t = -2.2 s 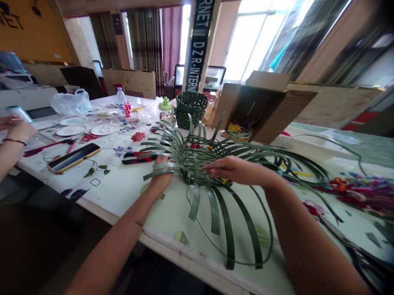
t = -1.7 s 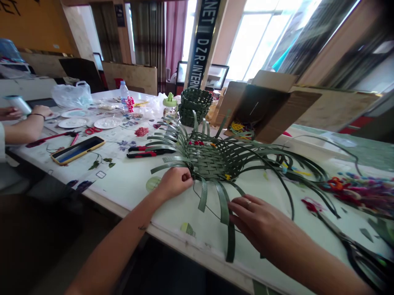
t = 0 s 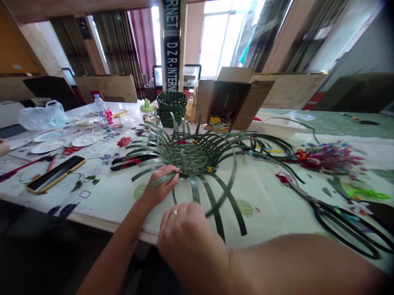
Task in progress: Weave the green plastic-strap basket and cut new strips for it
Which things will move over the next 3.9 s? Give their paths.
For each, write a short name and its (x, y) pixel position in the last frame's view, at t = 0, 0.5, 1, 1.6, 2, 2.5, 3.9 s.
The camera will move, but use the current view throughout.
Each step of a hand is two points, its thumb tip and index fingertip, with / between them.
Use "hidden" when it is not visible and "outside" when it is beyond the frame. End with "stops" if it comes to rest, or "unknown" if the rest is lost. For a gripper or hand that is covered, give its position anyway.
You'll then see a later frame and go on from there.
long thin green weaving strip: (231, 184) (213, 146) (210, 154) (212, 160) (217, 160) (222, 160) (251, 183)
left hand: (178, 174)/(181, 173) (175, 175)/(176, 175) (177, 171)/(178, 173) (177, 174)/(177, 173) (182, 172)/(179, 173) (180, 171)/(179, 173) (190, 161)/(186, 168)
right hand: (174, 228)/(172, 225) (216, 152)/(214, 156) unknown

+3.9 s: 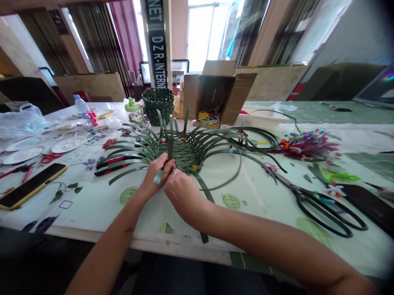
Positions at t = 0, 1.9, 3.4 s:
long thin green weaving strip: (234, 177) (253, 204) (252, 183)
left hand: (174, 160)/(170, 168) (175, 172)/(178, 171) (176, 170)/(178, 169)
right hand: (174, 184)/(168, 181) (187, 177)/(182, 172) (192, 170)/(183, 173)

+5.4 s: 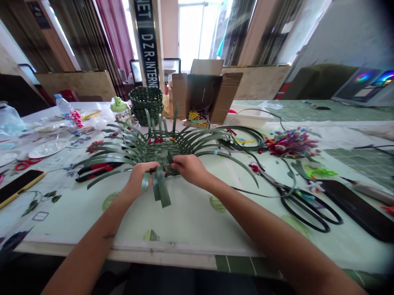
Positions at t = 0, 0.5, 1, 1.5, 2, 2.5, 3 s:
long thin green weaving strip: (243, 191) (241, 191) (239, 183) (237, 183) (234, 181) (239, 182) (245, 184)
left hand: (160, 174)/(161, 176) (160, 166)/(161, 157) unknown

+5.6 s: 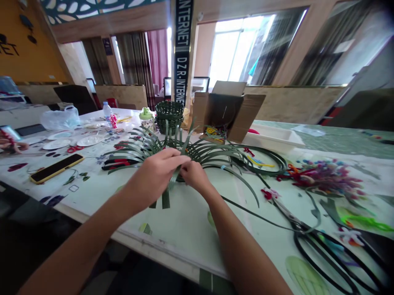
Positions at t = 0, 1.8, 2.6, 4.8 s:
left hand: (178, 165)/(192, 163) (171, 180)/(175, 169) (166, 178)/(177, 166) (174, 185)/(175, 190)

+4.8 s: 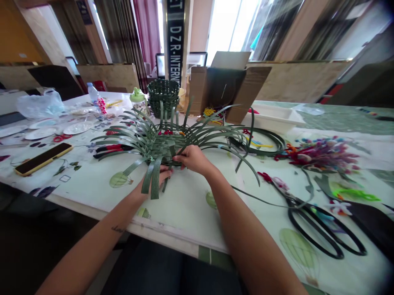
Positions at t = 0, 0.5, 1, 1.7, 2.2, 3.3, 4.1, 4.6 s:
left hand: (172, 170)/(173, 175) (164, 178)/(166, 180) (168, 170)/(170, 175) (165, 175)/(161, 178) (178, 176)/(181, 176) (145, 191)/(149, 190) (167, 158)/(174, 160) (163, 154)/(165, 157)

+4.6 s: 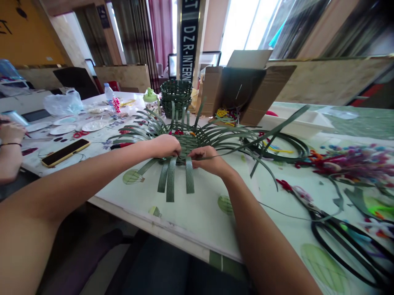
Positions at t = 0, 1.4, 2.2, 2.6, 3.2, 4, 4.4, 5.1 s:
partly woven green strap basket: (180, 147) (185, 146) (178, 148) (173, 148) (168, 149) (167, 149) (173, 146) (180, 145)
long thin green weaving strip: (274, 211) (277, 212) (273, 212) (268, 212) (252, 210) (253, 209) (266, 205) (276, 209)
left hand: (176, 155)/(177, 157) (180, 157)/(177, 159) (159, 179)/(159, 177) unknown
right hand: (188, 164)/(188, 162) (193, 164)/(188, 165) (192, 165)/(186, 162) (187, 166)/(184, 162) (182, 166)/(182, 163) stops

